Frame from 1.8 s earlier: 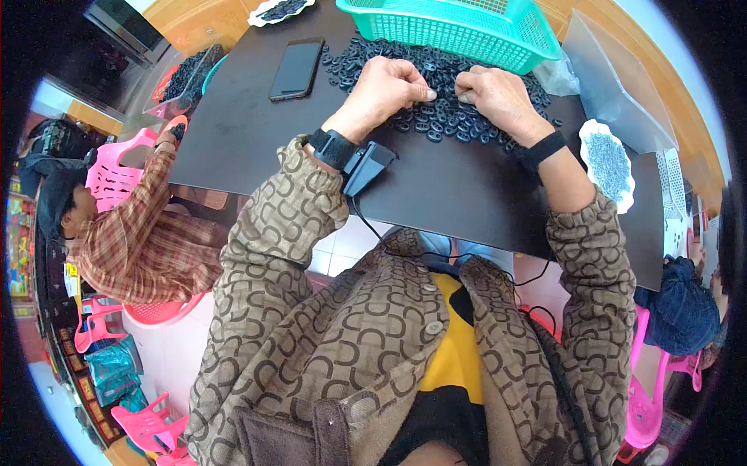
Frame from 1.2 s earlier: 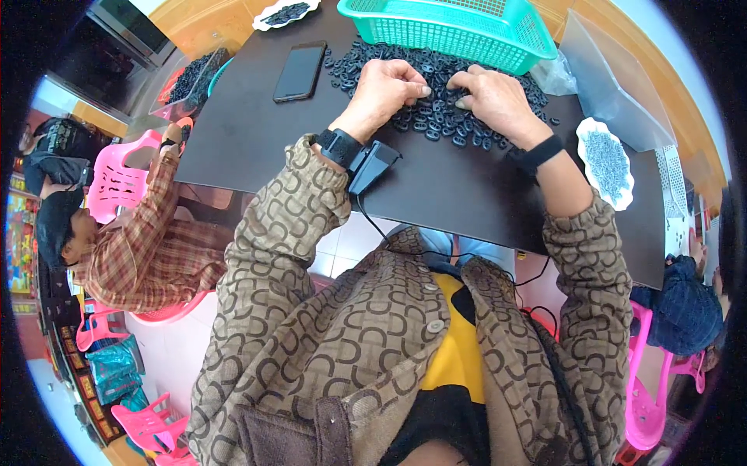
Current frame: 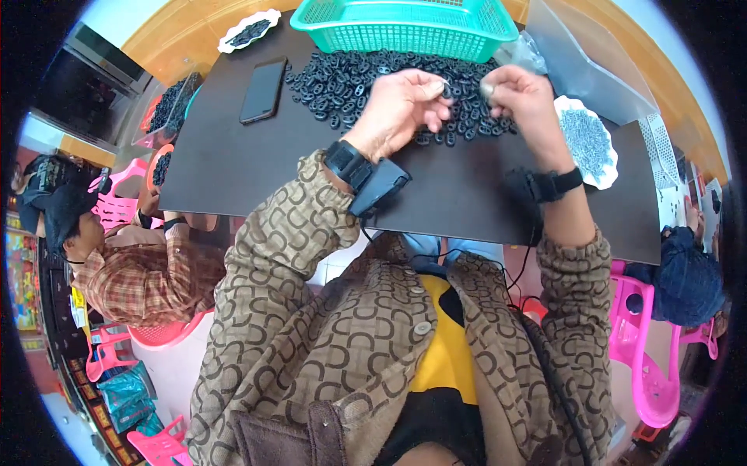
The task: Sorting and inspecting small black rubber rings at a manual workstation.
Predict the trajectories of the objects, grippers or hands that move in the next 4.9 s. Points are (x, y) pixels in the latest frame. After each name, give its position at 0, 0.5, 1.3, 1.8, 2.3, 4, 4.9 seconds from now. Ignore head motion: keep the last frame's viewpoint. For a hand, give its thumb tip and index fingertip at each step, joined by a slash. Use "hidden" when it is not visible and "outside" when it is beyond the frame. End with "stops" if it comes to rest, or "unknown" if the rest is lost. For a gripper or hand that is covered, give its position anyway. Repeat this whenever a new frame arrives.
small black plastic insert: (447, 89) hidden hidden hidden hidden (503, 100) hidden
left hand: (434, 94)/(439, 99) (421, 98)/(419, 99) (308, 61)/(308, 63) (267, 68)/(266, 74) (266, 78)/(267, 79) (493, 105)/(495, 111) (487, 105)/(489, 111)
right hand: (485, 98)/(481, 94) (498, 112)/(497, 107) (487, 103)/(482, 90) (472, 111)/(463, 98) (450, 158)/(434, 143) (507, 107)/(497, 97) (607, 158)/(605, 157)

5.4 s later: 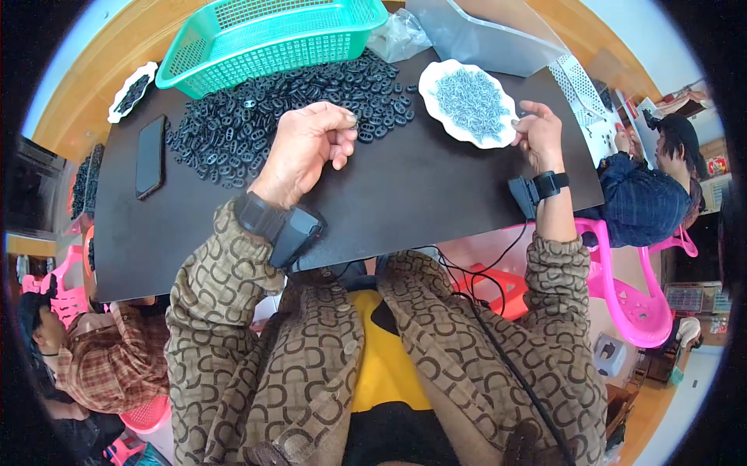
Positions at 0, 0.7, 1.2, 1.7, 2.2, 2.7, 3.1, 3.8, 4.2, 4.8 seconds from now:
white scalloped dish of small metal springs: (468, 104) (453, 98) stops
left hand: (342, 128)/(348, 132) (346, 133)/(347, 136) (342, 131)/(344, 134) (345, 127)/(348, 132) (344, 130)/(349, 138) (344, 134)/(349, 141) (338, 133)/(343, 140) (290, 103)/(304, 105) (292, 102)/(303, 106) (291, 96)/(298, 94)
right hand: (490, 124)/(489, 125) (494, 95)/(494, 96) (479, 95)/(480, 97) (486, 104)/(486, 105) (483, 102)/(480, 100) (470, 97)/(466, 94) (467, 91)/(462, 85) (327, 83)/(321, 70) (318, 95)/(311, 91) (325, 84)/(317, 77)

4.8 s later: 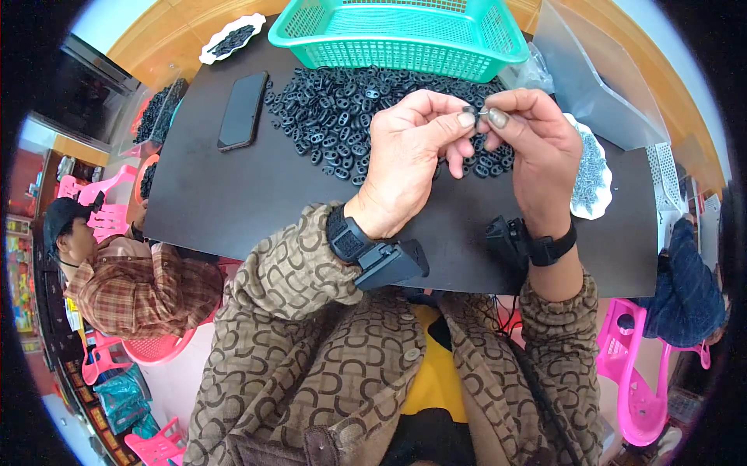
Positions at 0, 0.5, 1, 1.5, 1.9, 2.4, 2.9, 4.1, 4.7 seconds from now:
small black plastic insert: (469, 111) (457, 136) (446, 159) (447, 155) (449, 160) (439, 148) hidden (468, 117) (466, 114)
left hand: (460, 124)/(464, 124) (452, 128)/(457, 131) (453, 134)/(456, 147) (459, 138)/(460, 148) (459, 143)/(459, 153) (434, 109)/(457, 130) (410, 93)/(464, 112) (459, 126)/(464, 126) (461, 132)/(464, 128)
right hand: (492, 125)/(485, 113) (497, 124)/(492, 101) (481, 133)/(472, 111) (552, 133)/(550, 120) (475, 145)/(468, 135) (487, 130)/(485, 127) (460, 149)/(451, 141) (478, 132)/(476, 126) (479, 133)/(478, 129)

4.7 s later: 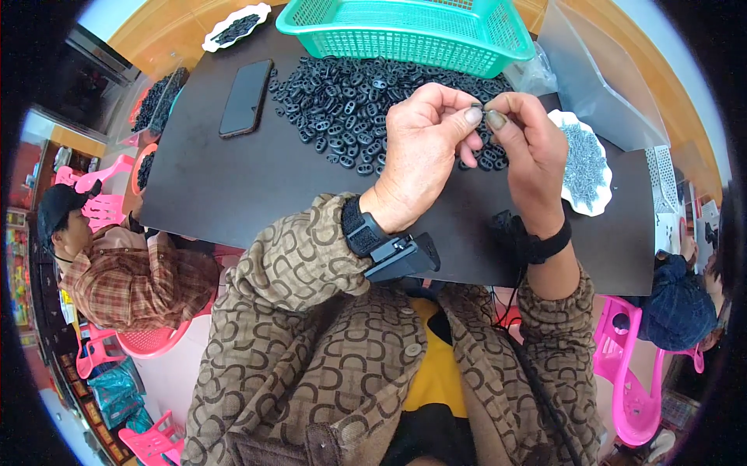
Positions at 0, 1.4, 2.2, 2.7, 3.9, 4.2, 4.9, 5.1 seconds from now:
small black plastic insert: (476, 106) (466, 114) (450, 106) (451, 115) hidden hidden (419, 77) (410, 68)
black oval ring shell: hidden hidden hidden hidden hidden (450, 164) (416, 129) (423, 122)
left hand: (472, 123)/(474, 120) (465, 130)/(465, 132) (448, 120)/(449, 128) (450, 127)/(451, 135) (414, 102)/(421, 110) (419, 105)/(424, 114) (405, 87)/(431, 93) (396, 77)/(419, 82)
right hand: (489, 126)/(488, 121) (480, 125)/(479, 125) (473, 117)/(467, 118) (466, 127)/(467, 131) (465, 177)/(464, 166) (455, 178)/(453, 169) (436, 148)/(423, 133) (436, 143)/(423, 123)

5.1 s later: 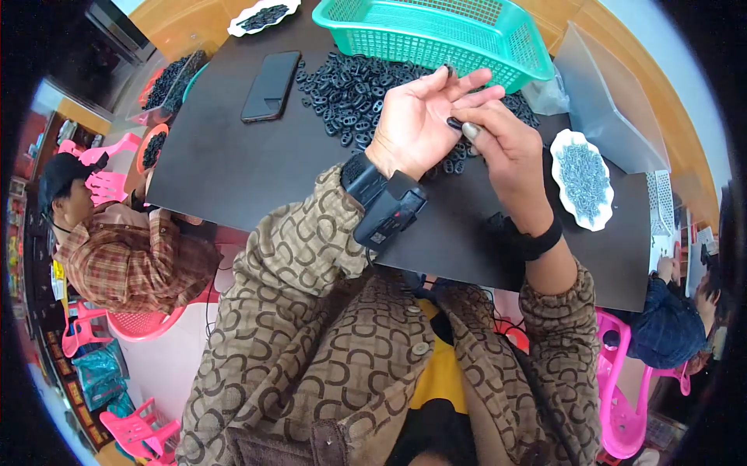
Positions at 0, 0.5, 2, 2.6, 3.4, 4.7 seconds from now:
small black plastic insert: (448, 70) (462, 74) (458, 83) (452, 78) (465, 76) (503, 99)
black oval ring shell: (455, 122) (463, 124) hidden (439, 132) (451, 127) (514, 107)
left hand: (433, 77)/(456, 84) (440, 77)/(465, 81) (444, 91)/(470, 100) (436, 85)/(466, 91) (447, 79)/(484, 83) (491, 105)/(492, 112)
right hand: (465, 143)/(457, 123) (483, 134)/(474, 115) (453, 148)/(455, 135) (447, 153)/(446, 140) (451, 149)/(453, 136) (521, 119)/(506, 103)

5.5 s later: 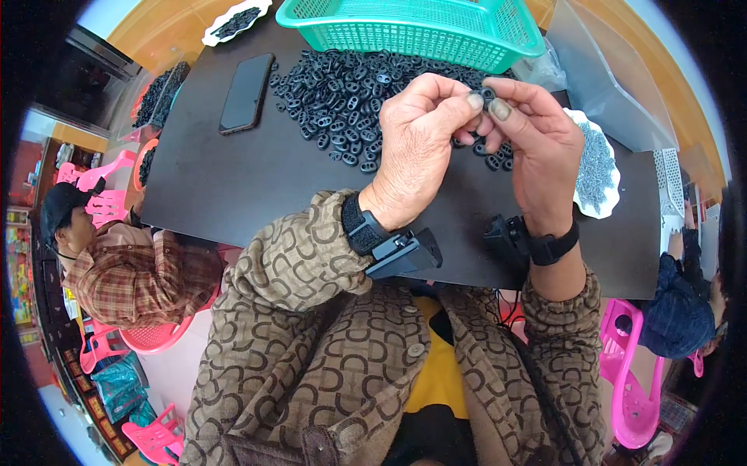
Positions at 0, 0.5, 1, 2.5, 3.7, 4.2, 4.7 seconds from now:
black oval ring shell: (487, 97) (504, 110) (509, 115) hidden hidden hidden hidden
left hand: (467, 108)/(470, 110) (481, 116)/(488, 105) (500, 135)/(509, 112) (426, 157)/(425, 141) (519, 140)/(516, 126) (541, 157)/(546, 150) (554, 161)/(553, 150)
right hand: (494, 113)/(485, 96) (508, 121)/(493, 124) (518, 129)/(502, 137) (591, 172)/(589, 165) (618, 167)/(612, 160) (623, 174)/(617, 163) (634, 172)/(628, 162)

